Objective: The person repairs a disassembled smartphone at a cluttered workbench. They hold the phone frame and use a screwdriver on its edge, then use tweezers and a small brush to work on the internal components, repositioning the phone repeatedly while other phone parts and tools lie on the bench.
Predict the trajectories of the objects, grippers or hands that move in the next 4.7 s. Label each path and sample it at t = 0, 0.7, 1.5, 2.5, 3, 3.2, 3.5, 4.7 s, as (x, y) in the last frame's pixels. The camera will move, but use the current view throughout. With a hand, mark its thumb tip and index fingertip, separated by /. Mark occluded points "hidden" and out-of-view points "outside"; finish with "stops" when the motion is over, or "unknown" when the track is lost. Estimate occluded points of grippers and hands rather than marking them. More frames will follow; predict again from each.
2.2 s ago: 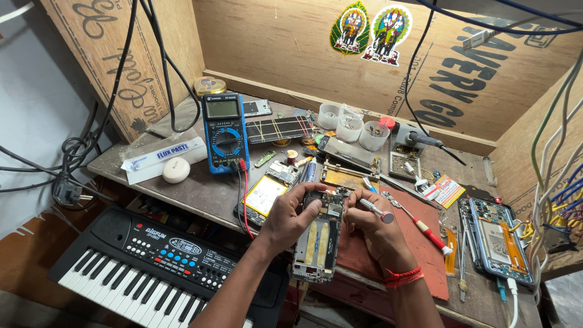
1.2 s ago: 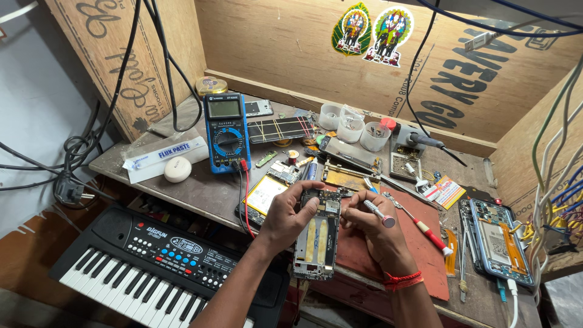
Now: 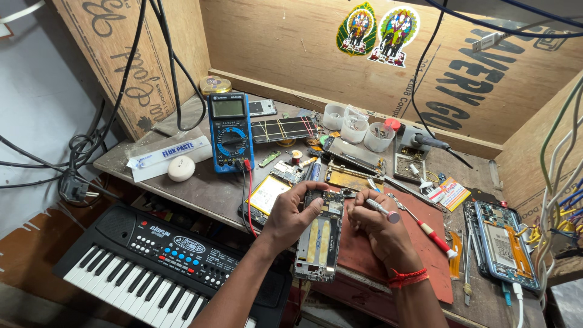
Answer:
silver screwdriver with pink cap: (377, 207) (373, 208) (373, 205) (379, 209) (376, 194) (370, 196) (369, 196) (374, 213)
right hand: (351, 210)/(358, 205) (345, 213)/(351, 207) (348, 212)/(355, 205) (352, 206)/(356, 196) (352, 198)/(352, 198) (347, 201)/(348, 201) (345, 202)/(347, 201) (344, 205)/(346, 200)

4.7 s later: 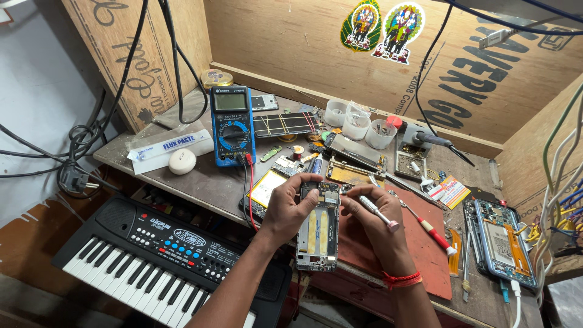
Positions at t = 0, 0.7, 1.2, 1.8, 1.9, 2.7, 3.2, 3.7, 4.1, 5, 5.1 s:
silver screwdriver with pink cap: (373, 210) (375, 206) (377, 202) (383, 203) (381, 203) (371, 208) (378, 202) (390, 198) (389, 200) (409, 221) (400, 243)
left hand: (318, 192)/(322, 181) (320, 194)/(325, 184) (320, 195)/(326, 184) (317, 191)/(322, 181) (319, 194)/(325, 183) (312, 186)/(318, 179) (310, 185)/(316, 178) (318, 172)/(329, 170) (333, 189)/(345, 192) (321, 176)/(332, 177) (320, 178)/(332, 177)
right hand: (344, 201)/(346, 196) (345, 205)/(348, 200) (351, 204)/(352, 197) (356, 202)/(358, 193) (355, 203)/(358, 196) (349, 204)/(352, 201) (357, 190)/(361, 191) (398, 174)/(362, 195) (397, 175)/(362, 198) (397, 187)/(379, 187) (384, 214)/(381, 206)

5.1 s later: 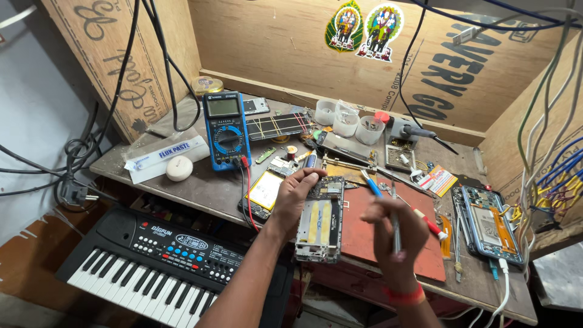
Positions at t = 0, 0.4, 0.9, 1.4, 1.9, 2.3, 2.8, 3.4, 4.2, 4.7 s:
disassembled smartphone frame: (321, 220) (334, 220) (362, 205) (364, 206) (360, 203) (360, 199) stops
silver screwdriver with pink cap: (395, 232) (352, 272) (421, 228) (406, 227) (402, 218) (403, 219) (406, 219) (407, 216) (412, 218) (413, 219)
left hand: (315, 177)/(326, 175) (319, 177)/(329, 176) (321, 180)/(323, 171) (324, 196)/(320, 192) (318, 192)/(316, 189) (314, 185)/(317, 163) (311, 186)/(314, 162) (313, 184)/(314, 163) (315, 187)/(317, 165) (315, 188)/(319, 169)
right hand: (379, 206)/(375, 199) (331, 268)/(336, 252) (396, 218)/(404, 208) (391, 215)/(397, 208) (391, 210)/(395, 204) (396, 215)/(397, 205) (393, 209)/(397, 203) (395, 210)/(399, 204) (394, 208)/(400, 204) (399, 206)/(403, 202)

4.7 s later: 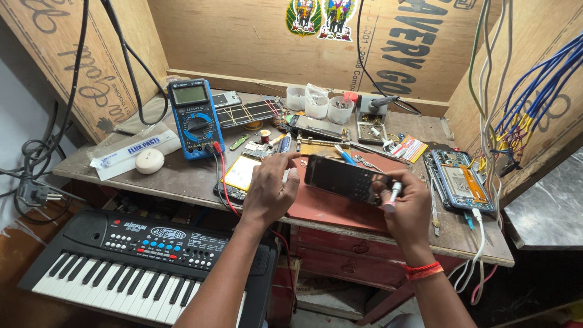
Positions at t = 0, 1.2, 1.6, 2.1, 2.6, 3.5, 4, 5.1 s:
disassembled smartphone frame: (344, 179) (349, 174) (347, 178) (348, 175) (344, 179) (326, 179) (325, 182) (328, 185)
silver screwdriver with pink cap: (394, 193) (395, 190) (392, 191) (395, 192) (391, 194) (380, 196) (398, 192) (378, 174)
left hand: (295, 173)/(297, 156) (294, 171)/(299, 156) (296, 172)/(298, 156) (293, 169)/(297, 157) (293, 167)/(298, 155) (289, 161)/(287, 145) (297, 176)/(291, 150) (308, 191)/(303, 182)
right hand: (379, 183)/(383, 178) (387, 186)/(386, 178) (382, 186)/(384, 179) (382, 183)/(384, 178) (382, 187)/(383, 179) (363, 201)/(364, 190) (394, 180)/(391, 174) (433, 213)/(447, 217)

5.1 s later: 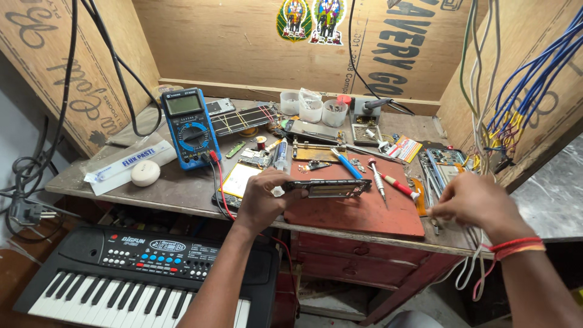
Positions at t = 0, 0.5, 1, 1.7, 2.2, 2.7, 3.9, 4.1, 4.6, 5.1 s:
metal tweezers with taped end: (430, 200) (442, 214) (434, 189) (388, 183) (416, 176) (367, 197) (363, 202) stops
left hand: (306, 195)/(301, 186) (305, 194)/(300, 183) (306, 194)/(301, 183) (308, 194)/(301, 185) (313, 200)/(311, 190) stops
right hand: (431, 211)/(444, 215) (433, 213)/(451, 225) (439, 165)/(443, 163) (376, 181)/(384, 179) (386, 177)/(386, 169) (350, 197)/(349, 186) (346, 203)/(351, 193) (344, 202)/(350, 194) (341, 205)/(346, 196) (348, 205)/(353, 196)

